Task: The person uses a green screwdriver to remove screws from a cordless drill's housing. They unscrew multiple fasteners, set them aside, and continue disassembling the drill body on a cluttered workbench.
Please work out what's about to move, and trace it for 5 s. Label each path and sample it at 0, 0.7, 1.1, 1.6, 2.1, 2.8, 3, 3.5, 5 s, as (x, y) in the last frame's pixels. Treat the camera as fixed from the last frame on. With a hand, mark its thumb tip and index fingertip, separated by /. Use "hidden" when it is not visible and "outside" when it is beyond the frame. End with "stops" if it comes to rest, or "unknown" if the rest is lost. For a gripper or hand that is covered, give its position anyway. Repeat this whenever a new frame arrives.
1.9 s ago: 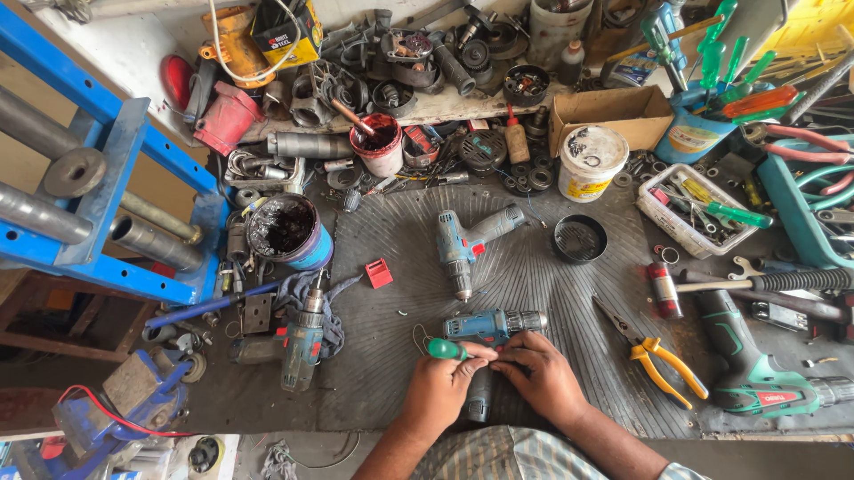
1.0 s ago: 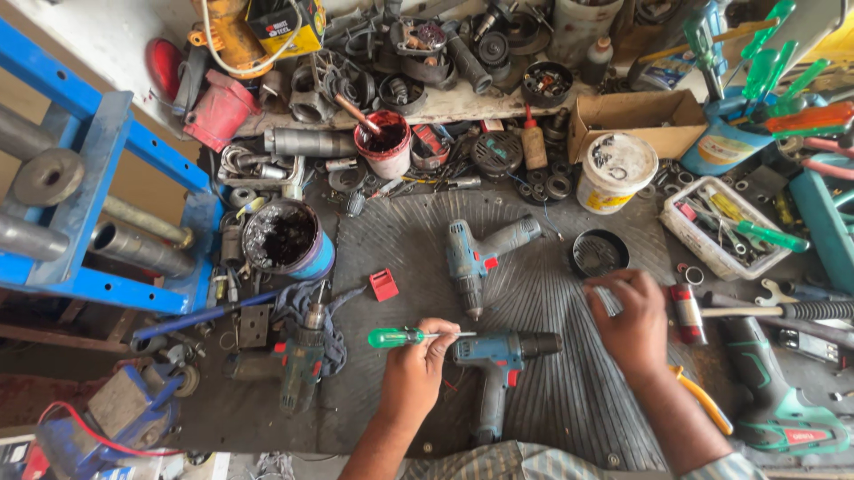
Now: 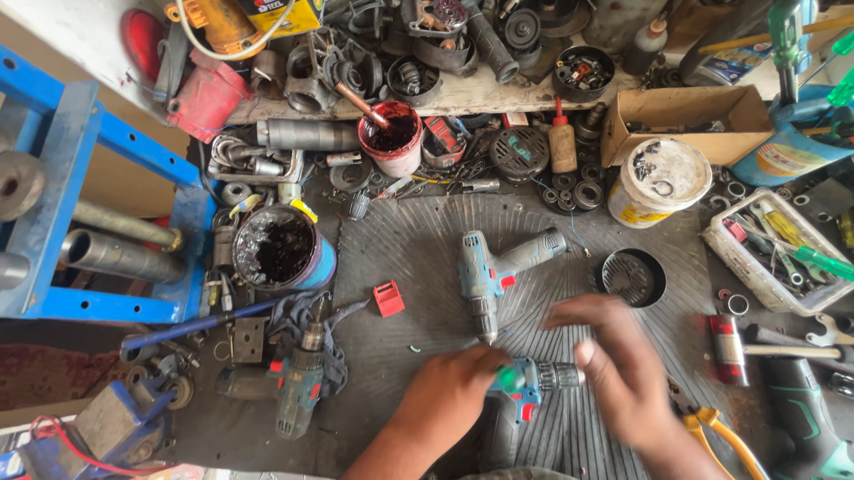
green-handled screwdriver: (506, 379) (521, 360) (523, 341) (519, 337) (520, 329) (523, 318) (524, 323) (507, 328) (512, 327)
left hand: (486, 374)/(499, 364) (475, 396)/(473, 353) (475, 388)/(474, 345) (477, 379)/(475, 338) (484, 374)/(480, 335) (480, 373)/(480, 334) (478, 374)/(476, 335) (466, 370)/(471, 331) (511, 336)/(545, 298)
right hand: (577, 347)/(563, 315) (521, 348)/(517, 370) (523, 335)/(528, 357) (516, 320)/(522, 343) (530, 307)/(539, 333) (536, 313)/(520, 316) (533, 312)/(528, 334) (515, 313)/(515, 336) (507, 328)/(505, 314)

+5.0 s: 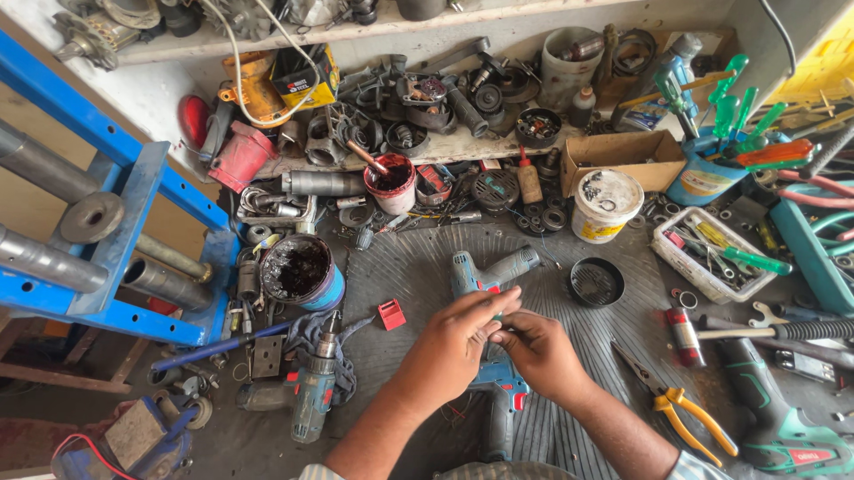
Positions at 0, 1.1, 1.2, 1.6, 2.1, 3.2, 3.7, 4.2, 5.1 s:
left hand: (492, 327)/(515, 291) (496, 332)/(506, 282) (491, 330)/(505, 284) (505, 336)/(503, 296) (504, 336)/(500, 301) unknown
right hand: (493, 336)/(491, 324) (490, 340)/(490, 324) (491, 340)/(487, 324) (490, 340)/(489, 324) (491, 339)/(497, 328) (497, 338)/(493, 327) (499, 335)/(493, 325) (497, 341)/(483, 334) (502, 352)/(498, 336)

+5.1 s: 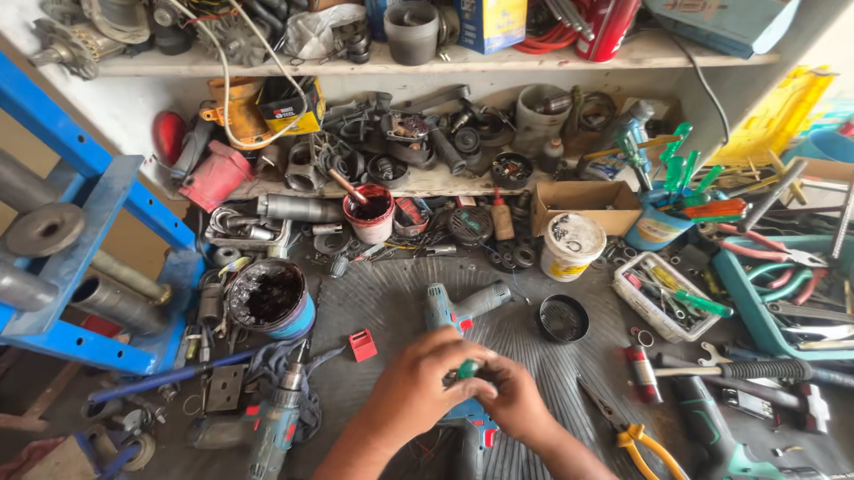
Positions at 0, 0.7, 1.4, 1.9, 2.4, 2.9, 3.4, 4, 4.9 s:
green-handled screwdriver: (467, 372) (465, 366) (499, 357) (573, 414) (583, 410) (560, 420) (571, 422) (500, 382) (548, 406)
left hand: (492, 390)/(490, 354) (475, 386)/(467, 336) (455, 400)/(450, 396) (456, 395)/(447, 394) (457, 391)/(445, 396) (538, 328)/(530, 325) (455, 374)/(451, 363) (440, 427)/(430, 389) (454, 434)/(421, 369)
right hand: (471, 386)/(468, 370) (466, 385)/(467, 373) (481, 375)/(477, 357) (547, 425)/(557, 392) (559, 425)/(569, 393) (544, 429)/(539, 412) (597, 411)/(574, 410) (536, 358)/(509, 394) (605, 388)/(561, 423)

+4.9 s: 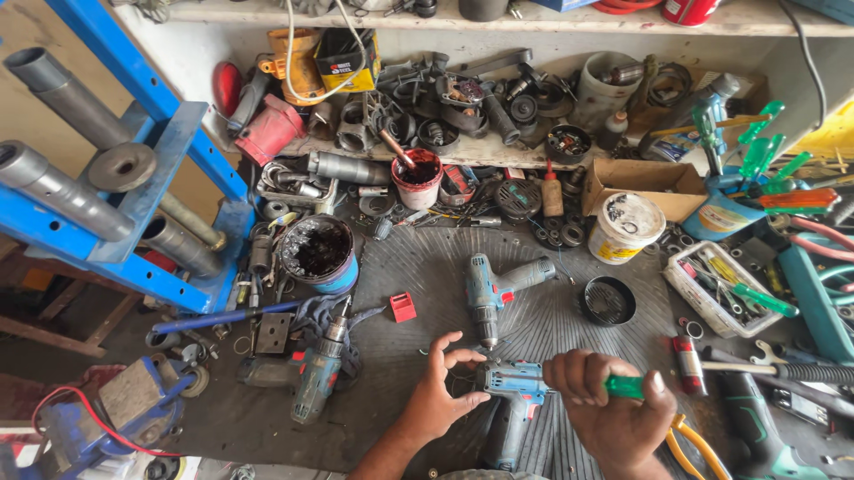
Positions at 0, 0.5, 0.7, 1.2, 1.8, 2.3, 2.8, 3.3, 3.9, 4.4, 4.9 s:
green-handled screwdriver: (594, 384) (525, 368) (490, 354) (484, 380) (472, 345) (491, 359) (475, 368) (479, 357) (483, 345) (484, 352) (483, 358)
left hand: (487, 401)/(459, 336) (477, 396)/(453, 329) (474, 396)/(451, 328) (473, 400)/(457, 335) (473, 402)/(454, 335) (480, 402)/(470, 359) (481, 364)/(464, 343) (489, 374)/(485, 347) (489, 393)/(479, 350) (483, 386)/(475, 349) (481, 363)/(492, 338)
right hand: (659, 373)/(605, 402) (546, 351)/(525, 385) (479, 351)/(474, 369) (496, 355)/(488, 392) (483, 339)/(477, 364) (498, 352)/(489, 375) (484, 358)/(482, 353) (443, 367)/(426, 358) (490, 351)/(476, 359) (488, 357)/(480, 368) (469, 373)/(463, 370)

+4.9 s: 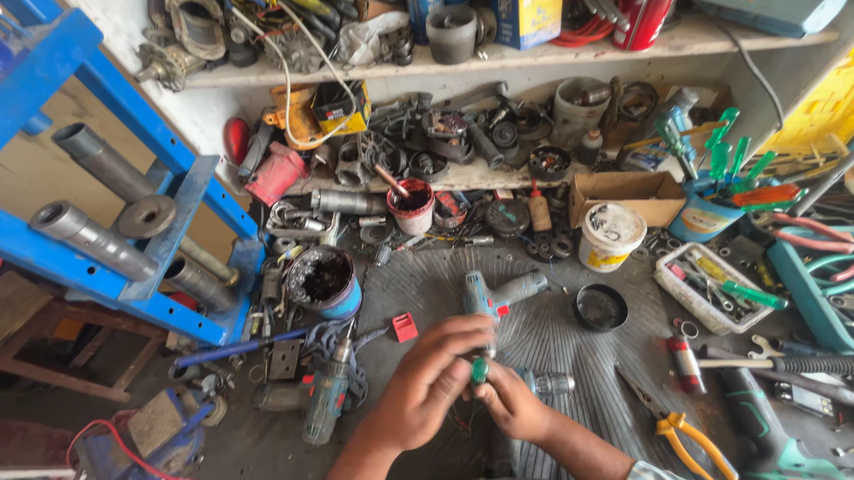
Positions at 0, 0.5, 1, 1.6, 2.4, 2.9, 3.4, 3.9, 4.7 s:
green-handled screwdriver: (479, 371) (481, 372) (500, 358) (492, 354) (456, 364) (463, 361) (474, 368) (473, 357) (467, 359)
left hand: (470, 371)/(481, 348) (498, 371)/(485, 395) (519, 373)/(514, 369) (498, 365)/(498, 345) (474, 385)/(466, 344) (486, 396)/(473, 362) stops
right hand: (470, 388)/(465, 385) (470, 396)/(470, 385) (482, 394)/(482, 378) (475, 388)/(479, 381) (445, 358)/(436, 362) (451, 349)/(472, 373) (469, 360)/(478, 374) (473, 348)/(482, 366) (473, 358)/(468, 373)

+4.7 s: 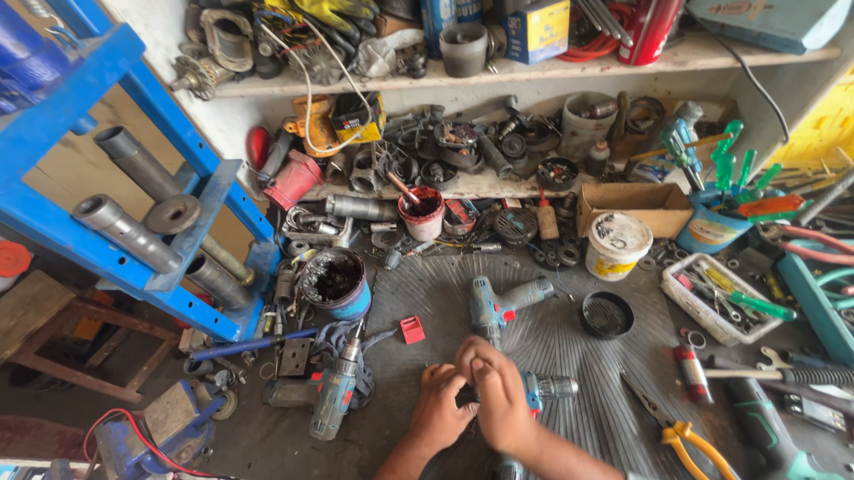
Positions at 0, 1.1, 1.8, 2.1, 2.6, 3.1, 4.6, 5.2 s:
green-handled screwdriver: (474, 361) (468, 349) (476, 358) (475, 337) (471, 359) (482, 367) (502, 362) (484, 358)
left hand: (492, 402)/(482, 369) (496, 401)/(478, 364) (497, 403)/(481, 363) (497, 404)/(486, 362) (499, 403)/(483, 365) (488, 393)/(473, 347) (505, 373)/(520, 331) (489, 365)/(499, 335)
right hand: (480, 360)/(475, 375) (468, 347)/(463, 363) (470, 342)/(479, 365) (473, 324)/(466, 338) (471, 357)/(473, 374) (459, 367)/(476, 361) (478, 378)/(485, 373) (466, 382)/(469, 374)

